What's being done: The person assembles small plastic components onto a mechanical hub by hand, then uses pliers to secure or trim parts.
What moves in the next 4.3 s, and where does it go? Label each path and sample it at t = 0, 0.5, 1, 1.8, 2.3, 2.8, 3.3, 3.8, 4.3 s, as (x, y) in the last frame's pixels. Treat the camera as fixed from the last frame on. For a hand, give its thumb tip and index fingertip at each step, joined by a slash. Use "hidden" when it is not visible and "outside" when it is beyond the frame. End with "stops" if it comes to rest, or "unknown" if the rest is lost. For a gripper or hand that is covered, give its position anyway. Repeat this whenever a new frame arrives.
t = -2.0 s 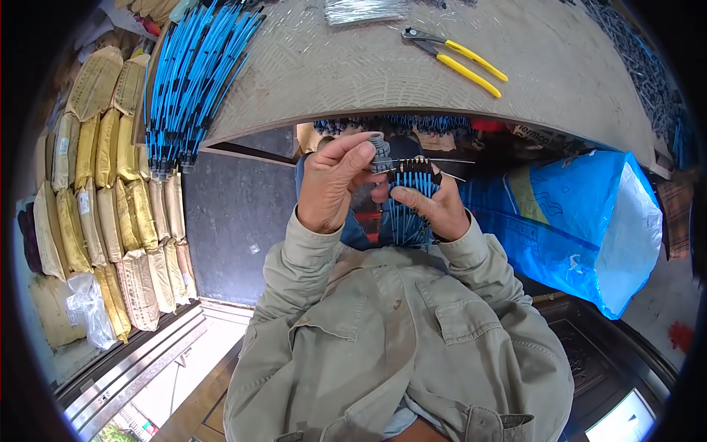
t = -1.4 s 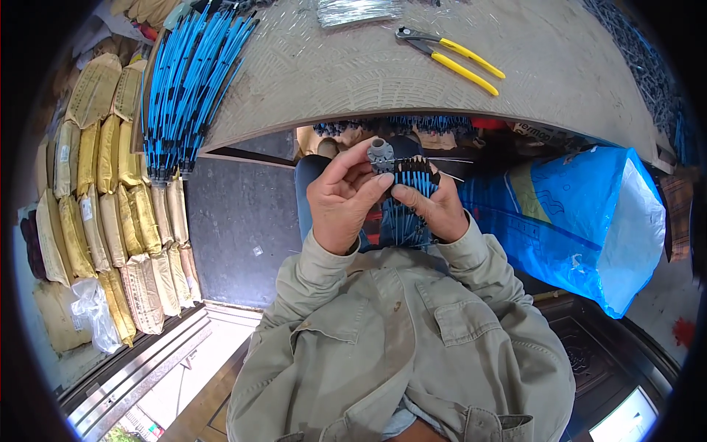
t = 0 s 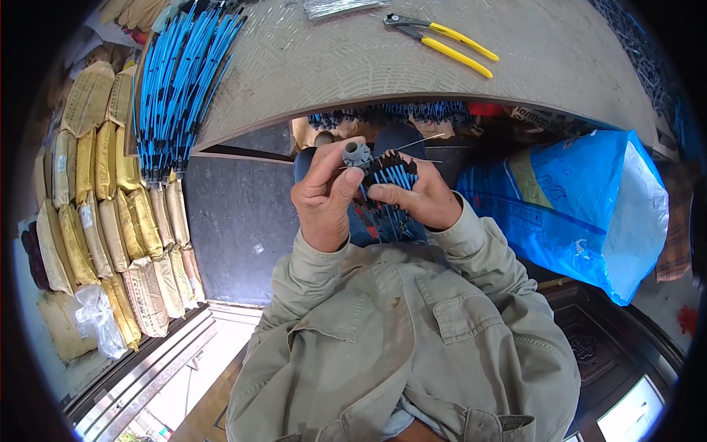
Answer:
gray slotted plastic hub: (356, 155) (362, 164) (350, 182) (341, 198) (338, 200) (344, 209) (350, 216) (390, 218) (352, 181)
bundle of blue and black umbrella ribs: (392, 193) (397, 195) (389, 198) (381, 207) (373, 211) (372, 218) (370, 227) (404, 217) (375, 195)
left hand: (364, 175)/(355, 143) (368, 185)/(355, 151) (344, 198)/(352, 163) (333, 213)/(343, 178) (319, 211)/(343, 183) (331, 224)/(353, 194) (333, 236)/(357, 203) (368, 236)/(385, 187) (357, 203)/(349, 167)
right hand: (374, 196)/(371, 176) (385, 190)/(385, 169) (373, 199)/(374, 177) (367, 216)/(364, 194) (361, 209)/(354, 197) (366, 223)/(368, 206) (364, 232)/(366, 215) (383, 245)/(398, 222) (360, 205)/(379, 196)

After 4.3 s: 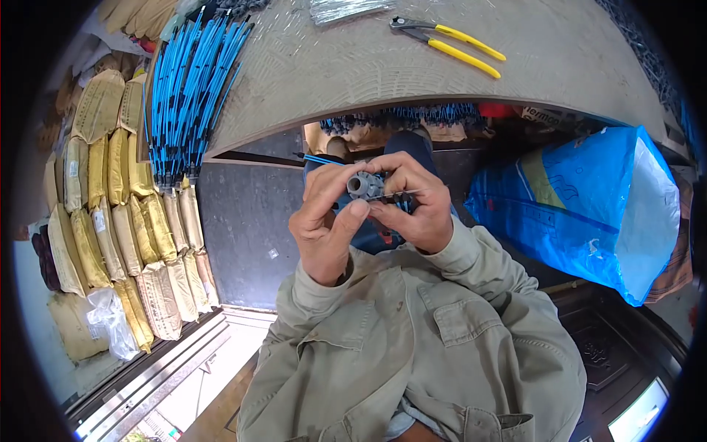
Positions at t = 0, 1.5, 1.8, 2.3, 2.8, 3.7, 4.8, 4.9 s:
gray slotted plastic hub: (363, 186) (351, 159) (359, 159) (357, 174) (341, 176) hidden (347, 195) (343, 203)
bundle of blue and black umbrella ribs: (387, 199) (374, 196) (382, 193) (383, 200) (377, 196) (370, 194) (378, 195) (377, 194)
left hand: (369, 207)/(360, 172) (357, 177)/(350, 151) (365, 180)/(355, 154) (365, 191)/(360, 161) (351, 192)/(349, 164) unknown
right hand: (372, 209)/(391, 200) (374, 186)/(373, 168) (379, 195)/(379, 168) (377, 200)/(381, 170) (375, 205)/(378, 180) (384, 185)/(378, 159) (397, 208)/(380, 185) (395, 215)/(379, 191)

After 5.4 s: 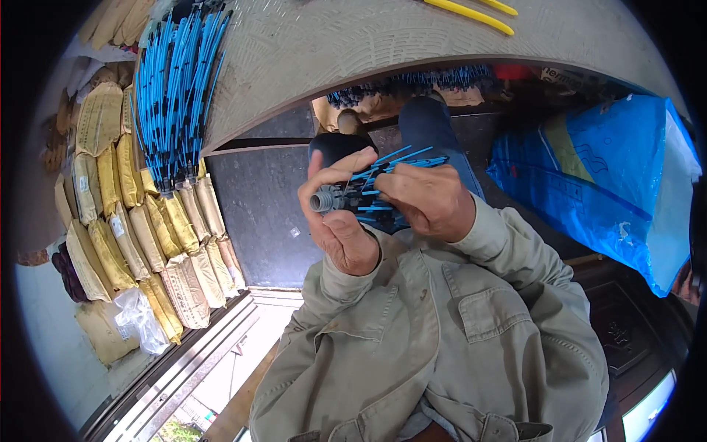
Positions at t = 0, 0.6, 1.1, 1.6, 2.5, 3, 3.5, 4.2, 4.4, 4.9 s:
yellow-handled pliers: (464, 8) (464, 8) (464, 8) outside (284, 139) (357, 184) (354, 183) (346, 152) (352, 165) (401, 225)
gray slotted plastic hub: (328, 199) (336, 200) (385, 210) (227, 245) (297, 239) (289, 237) (298, 234) (294, 225) (294, 225) (316, 262)
bundle of blue and black umbrella ribs: (376, 188) (376, 195) (394, 192) (283, 223) (295, 227) (293, 237) (301, 235) (297, 226) (295, 228) (302, 248)
left hand: (336, 218)/(339, 171) (357, 212)/(346, 171) (420, 193)/(398, 179) (270, 216)/(241, 214) (319, 228)/(288, 217) (313, 225)/(285, 217) (319, 224)/(289, 212) (316, 217)/(284, 206) (316, 218)/(283, 208) (352, 275)/(318, 228)
right hand: (395, 196)/(383, 188) (394, 195)/(387, 188) (430, 205)/(432, 202) (452, 4)/outside (300, 203)/(278, 194) (367, 168)/(342, 151) (368, 161)/(344, 144) (334, 115)/(306, 134) (335, 127)/(320, 138) (434, 236)/(413, 203)

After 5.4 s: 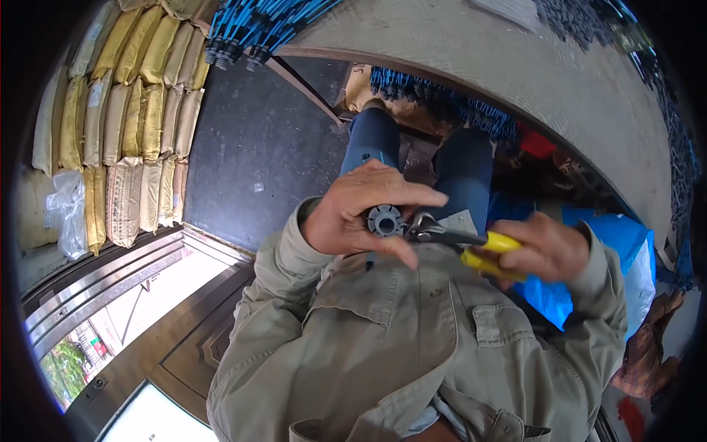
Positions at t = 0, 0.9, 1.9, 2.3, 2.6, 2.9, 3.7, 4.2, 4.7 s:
yellow-handled pliers: (466, 242) (459, 217) (452, 196) (447, 151) (483, 182) (529, 183) (448, 166) (446, 180) (437, 241)
gray slotted plastic hub: (384, 222) (385, 216) (364, 170) (378, 200) (390, 227) (447, 285) (335, 201) (343, 200) (341, 235)
bundle of blue and black umbrella ribs: (381, 204) (388, 202) (376, 200) (386, 184) (395, 203) (405, 219) (351, 195) (356, 194) (368, 214)
left hand: (404, 277)/(424, 206) (418, 265)/(428, 197) (356, 247)/(404, 133) (427, 207)/(400, 145) (425, 212)/(421, 185) (443, 241)/(452, 229) (381, 204)/(367, 186) (385, 208)/(373, 184) (383, 278)/(394, 211)
right hand: (497, 280)/(477, 234) (488, 233)/(478, 200) (460, 229)/(450, 249) (402, 183)/(404, 171) (430, 194)/(426, 183) (497, 181)/(491, 164) (441, 131)/(442, 130) (451, 158)/(449, 163) (471, 252)/(466, 213)

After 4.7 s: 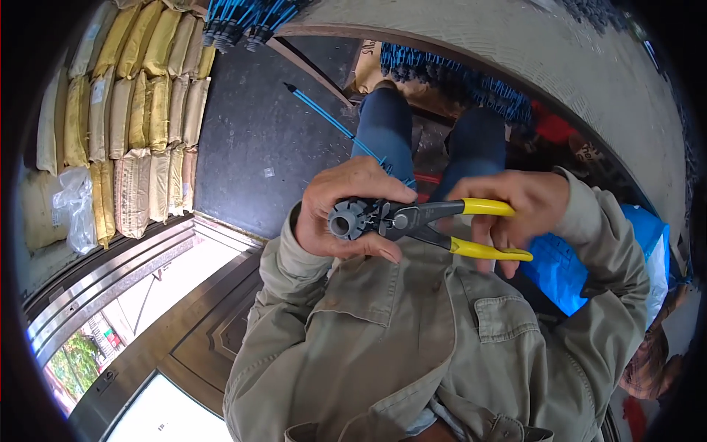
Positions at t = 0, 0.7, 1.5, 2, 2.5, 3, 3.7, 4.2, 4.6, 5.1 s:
yellow-handled pliers: (451, 225) (448, 209) (455, 179) (440, 178) (444, 192) (466, 186) (489, 160) (529, 28) stops
gray slotted plastic hub: (347, 221) (351, 203) (367, 186) (358, 178) (344, 189) (372, 181) (393, 163) (170, 164) hidden hidden
bundle of blue and black umbrella ribs: (376, 197) (368, 196) (379, 182) (373, 176) (385, 189) (393, 188) (397, 169) (277, 154) (377, 188) (378, 204)
left hand: (393, 266)/(404, 194) (393, 262)/(401, 178) (425, 227)/(411, 161) (415, 227)/(400, 159) (401, 235)/(392, 175) (390, 227)/(401, 150) (423, 208)/(425, 142) (172, 173)/(199, 131) (268, 144)/(292, 128) (335, 150)/(355, 146)
right hand: (488, 237)/(482, 195) (492, 222)/(479, 173) (500, 211)/(500, 163) (458, 208)/(482, 180) (472, 220)/(470, 189) (488, 203)/(468, 163) (528, 193)/(494, 148) (539, 47)/(543, 19) (386, 176)/(356, 125) (375, 216)/(359, 188)

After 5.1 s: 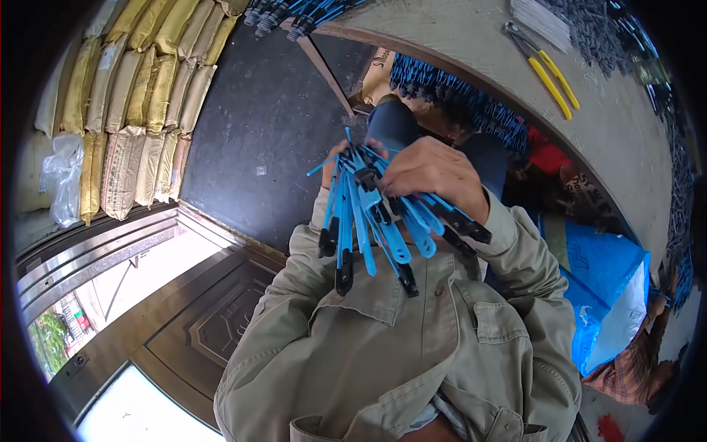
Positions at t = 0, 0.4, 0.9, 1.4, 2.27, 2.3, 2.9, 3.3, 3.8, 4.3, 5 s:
bundle of blue and black umbrella ribs: (384, 210) (396, 180) (410, 158) (421, 212) (411, 237) (410, 238) (403, 200) (411, 182) (433, 170) (423, 188) (434, 217)
gray plastic runner tube: hidden hidden hidden hidden hidden hidden hidden hidden hidden (492, 35) (443, 201)
left hand: (341, 153)/(359, 152) (348, 161)/(376, 148) (408, 156)/(405, 139) (411, 217)/(414, 187) (397, 232)/(392, 229) (398, 230)/(393, 230) (401, 221)/(391, 205) (393, 199)/(405, 170) (421, 190)/(438, 164) (411, 201)/(430, 176) (424, 221)/(436, 191)
right hand: (397, 217)/(391, 187) (410, 207)/(410, 167) (430, 147)/(422, 135) (433, 214)/(432, 203) (419, 245)/(431, 232) (419, 246)/(429, 234) (419, 203)/(423, 180) (453, 184)/(440, 129) outside (506, 38)/(497, 17) (483, 196)/(456, 150)

